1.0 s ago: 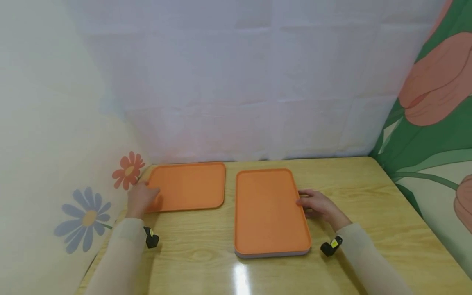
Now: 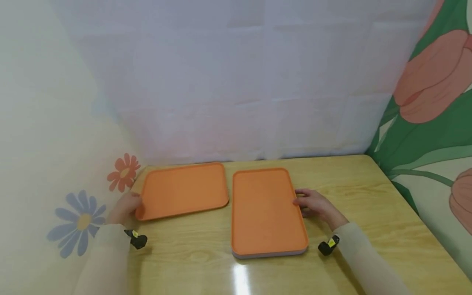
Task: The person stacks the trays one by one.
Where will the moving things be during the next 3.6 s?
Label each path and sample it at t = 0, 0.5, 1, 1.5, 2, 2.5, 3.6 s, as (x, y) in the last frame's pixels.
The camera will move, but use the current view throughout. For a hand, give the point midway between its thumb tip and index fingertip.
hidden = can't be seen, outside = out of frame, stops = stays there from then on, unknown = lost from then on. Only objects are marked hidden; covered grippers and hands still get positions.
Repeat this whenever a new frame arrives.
orange rectangular tray: (184, 190) (182, 188) (183, 188) (203, 181) (226, 176) (243, 176) hidden
left hand: (128, 203) (126, 196) (126, 199) (146, 195) (171, 193) (195, 196) unknown
right hand: (277, 196) (278, 195) (280, 191) (268, 192) (258, 190) (258, 185) unknown

